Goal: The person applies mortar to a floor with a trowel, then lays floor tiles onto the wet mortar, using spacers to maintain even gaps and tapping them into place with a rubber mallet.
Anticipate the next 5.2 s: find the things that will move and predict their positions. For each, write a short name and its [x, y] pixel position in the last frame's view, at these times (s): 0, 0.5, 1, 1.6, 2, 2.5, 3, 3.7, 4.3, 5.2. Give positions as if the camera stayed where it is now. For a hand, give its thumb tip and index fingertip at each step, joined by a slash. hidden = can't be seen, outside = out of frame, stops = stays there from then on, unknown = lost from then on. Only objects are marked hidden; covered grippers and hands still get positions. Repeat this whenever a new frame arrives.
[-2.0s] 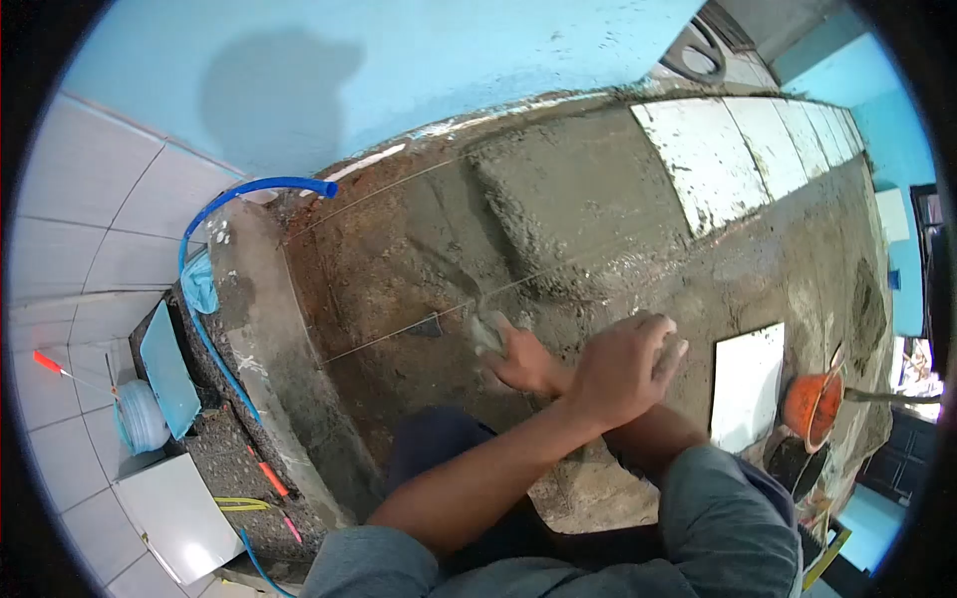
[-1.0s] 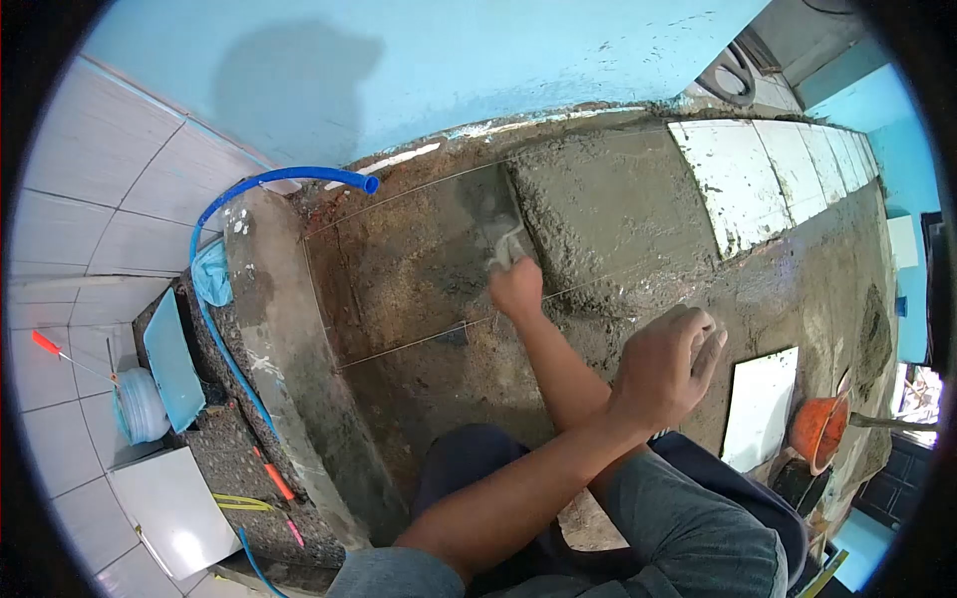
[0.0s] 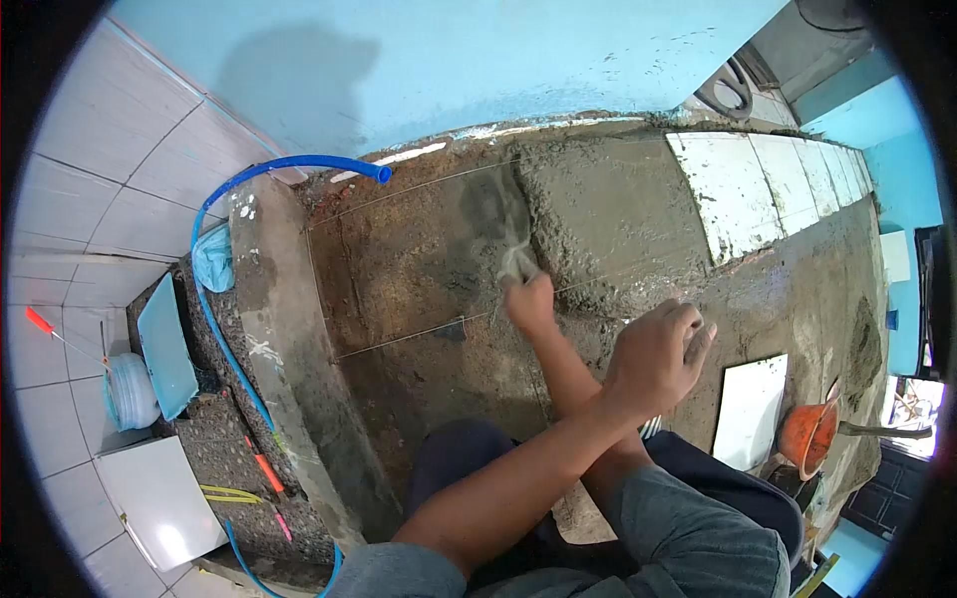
pointed metal trowel with pale handle: [517, 233] [533, 251] [540, 275] [508, 369] [575, 336] [559, 334] [545, 320] [516, 260] [501, 222] [598, 214]
left hand: [713, 331]/[693, 328] [711, 326]/[691, 328] [715, 337]/[695, 338] [726, 350]/[706, 350] [728, 364]/[711, 363] [733, 382]/[714, 378] [724, 378]/[702, 377] [745, 360]/[723, 360] [729, 333]/[705, 335] [730, 318]/[713, 314]
right hand: [506, 278]/[518, 261] [517, 295]/[529, 279] [530, 325]/[540, 307] [535, 423]/[533, 391] [614, 406]/[612, 390] [548, 378]/[562, 366] [544, 355]/[564, 344] [517, 320]/[532, 303] [499, 275]/[513, 268] [604, 272]/[614, 249]

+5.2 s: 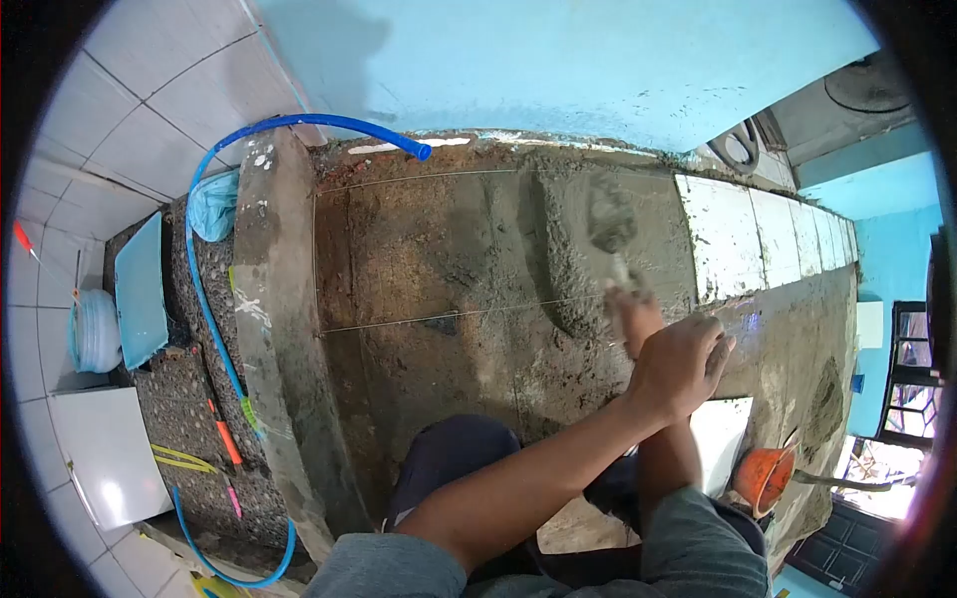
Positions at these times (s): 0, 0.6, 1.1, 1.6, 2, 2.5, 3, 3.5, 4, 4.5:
pointed metal trowel with pale handle: [612, 235] [583, 207] [519, 152] [520, 162] [535, 168] [539, 157] [565, 162] [575, 157] [589, 144] [604, 158]
left hand: [729, 341]/[713, 337] [628, 319]/[608, 286] [516, 195]/[489, 175] [506, 195]/[482, 180] [519, 202]/[496, 188] [527, 187]/[504, 172] [545, 189]/[525, 174] [556, 181]/[537, 164] [571, 162]/[552, 147] [583, 178]/[567, 161]
right hand: [608, 288]/[619, 270] [616, 275]/[597, 269] [567, 405]/[549, 391] [587, 415]/[573, 404] [589, 416]/[575, 404] [589, 415]/[575, 402] [590, 420]/[577, 407] [596, 418]/[580, 406] stops

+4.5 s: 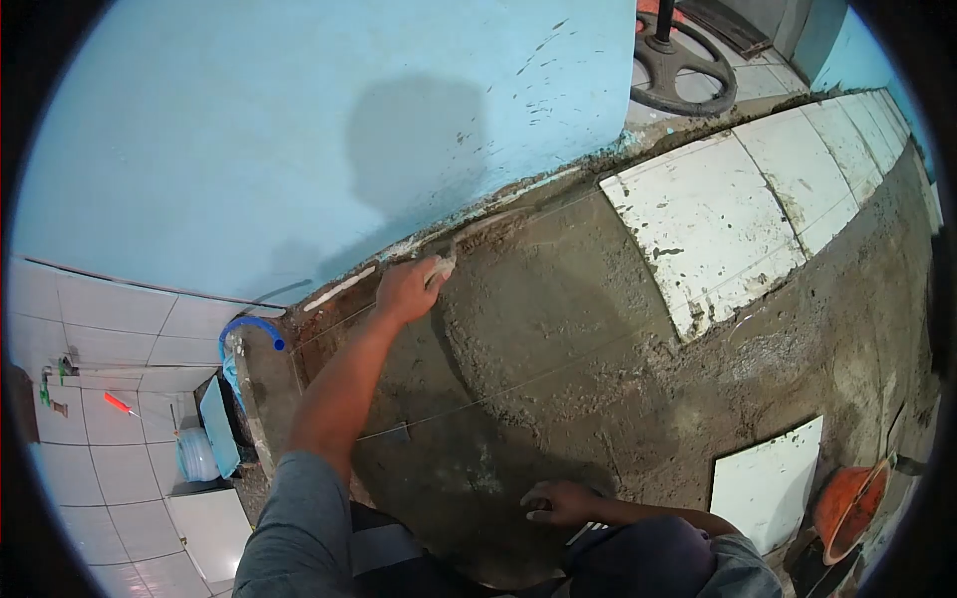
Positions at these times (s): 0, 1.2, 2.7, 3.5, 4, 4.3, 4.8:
pointed metal trowel with pale handle: [473, 232] [517, 212] [509, 406] [686, 455] [708, 475] [714, 467] [739, 474]
left hand: [445, 275]/[435, 258] [495, 250]/[481, 240] [491, 469]/[474, 456] [636, 481]/[639, 455] [658, 495]/[657, 469] [662, 485]/[660, 463] [716, 495]/[729, 463]
right hand: [529, 518]/[524, 503] [534, 518]/[527, 502] [568, 496]/[569, 480] [645, 547]/[649, 538] [715, 563]/[716, 563] [711, 580]/[712, 584] [703, 576]/[707, 579]

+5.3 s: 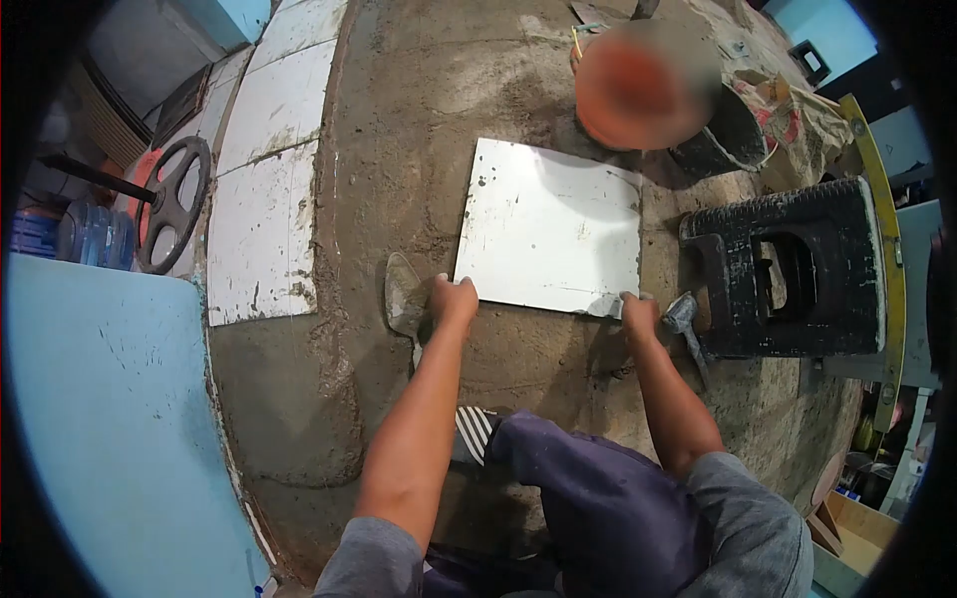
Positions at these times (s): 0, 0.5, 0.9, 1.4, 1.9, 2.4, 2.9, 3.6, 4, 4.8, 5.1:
pointed metal trowel with pale handle: [405, 306] [405, 306] [405, 306] [405, 306] [405, 306] [405, 306] [405, 306] [408, 386] [411, 428] [484, 432] [583, 264]
white square floor tile with chipped edge: [553, 227] [566, 232] [577, 201] [519, 262] [497, 272] [493, 237] [437, 218] [447, 188] [445, 204] [425, 196] [446, 202]
left hand: [467, 279]/[447, 277] [473, 278]/[469, 279] [469, 208]/[467, 204] [350, 364]/[354, 347] [417, 466]/[395, 445] [432, 386]/[424, 379] [350, 337]/[349, 336] [402, 285]/[395, 292] [399, 279]/[394, 291] [313, 239]/[317, 254] [373, 334]/[366, 326]
right hand: [624, 294]/[631, 298] [665, 263]/[658, 270] [696, 226]/[684, 228] [696, 211]/[672, 210] [600, 99]/[593, 114] [555, 99]/[554, 110] [443, 379]/[464, 369] [406, 390]/[422, 383] [411, 400]/[411, 399] [486, 444]/[472, 430] [575, 290]/[573, 288]

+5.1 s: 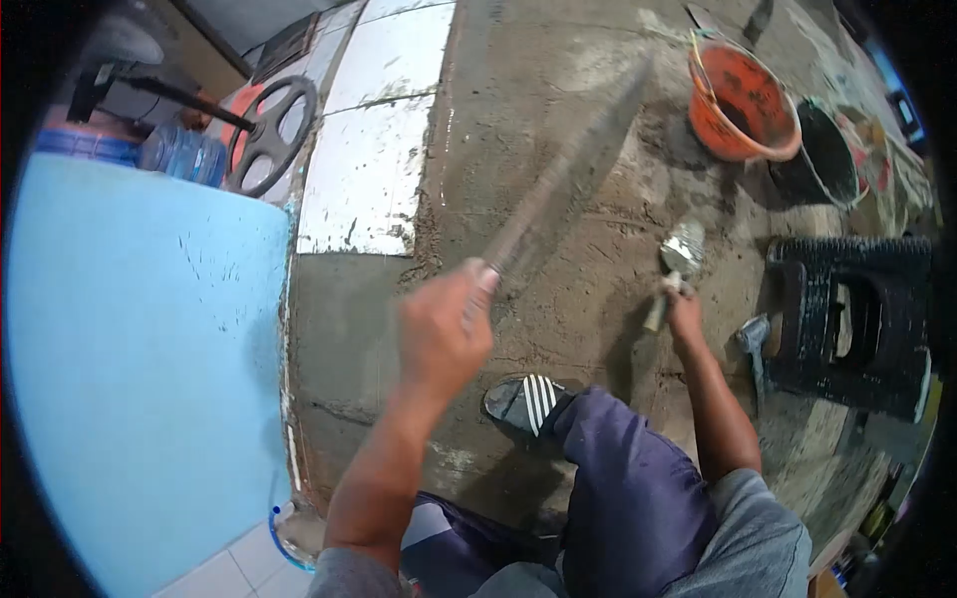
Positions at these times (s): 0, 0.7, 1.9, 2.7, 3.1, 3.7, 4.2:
white square floor tile with chipped edge: [571, 172] [633, 280] [637, 279] [635, 276] [593, 248] [376, 371] [363, 396]
left hand: [491, 277]/[483, 269] [644, 418]/[628, 393] [511, 304]/[479, 288] [555, 285]/[527, 276] [500, 292]/[489, 294] [365, 448]/[371, 447] [354, 461]/[363, 461]
right hand: [665, 284]/[662, 283] [707, 320]/[695, 312] [713, 327]/[699, 331] [715, 316]/[703, 328] [714, 277]/[703, 277] [424, 304]/[440, 312] [391, 338]/[410, 345]

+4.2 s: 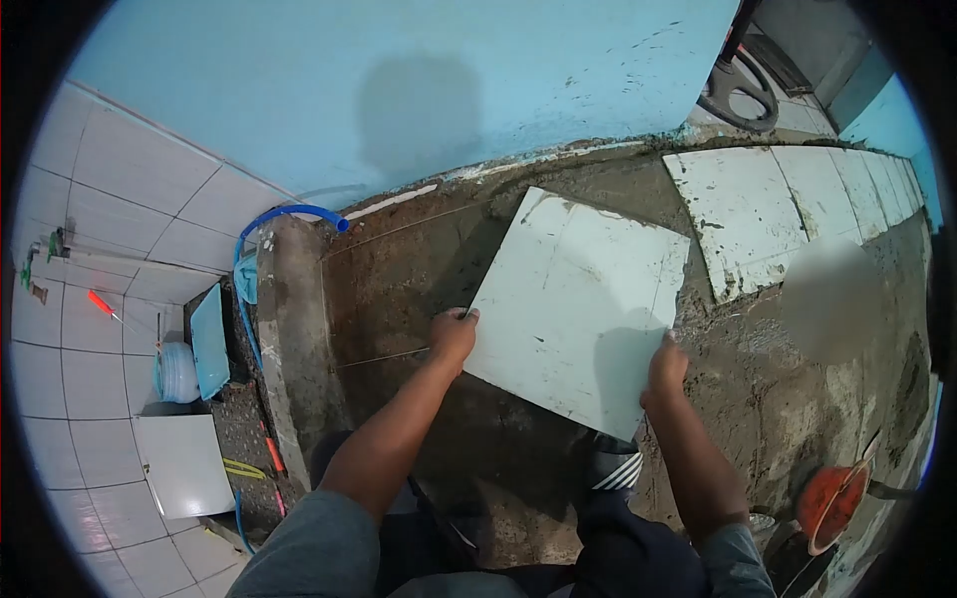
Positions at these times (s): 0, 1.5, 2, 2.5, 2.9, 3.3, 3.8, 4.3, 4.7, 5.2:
white square floor tile with chipped edge: [580, 306] [548, 267] [574, 268] [617, 245] [619, 274] [617, 274] [613, 257] [611, 234] stops
left hand: [476, 313]/[475, 319] [463, 208]/[446, 215] [488, 200]/[472, 208] [529, 175]/[514, 169] [508, 281]/[501, 285] [520, 301]/[517, 291] [516, 280]/[512, 271] [515, 259]/[513, 254] [523, 282]/[522, 277] [522, 284]/[522, 275]
right hand: [671, 330]/[653, 341] [567, 332]/[560, 329] [575, 335]/[575, 322] [604, 312]/[606, 298] [622, 352]/[627, 332] [626, 349]/[631, 330] [622, 327]/[625, 311] [614, 296]/[616, 283] [615, 304]/[613, 297] [622, 334]/[624, 330]

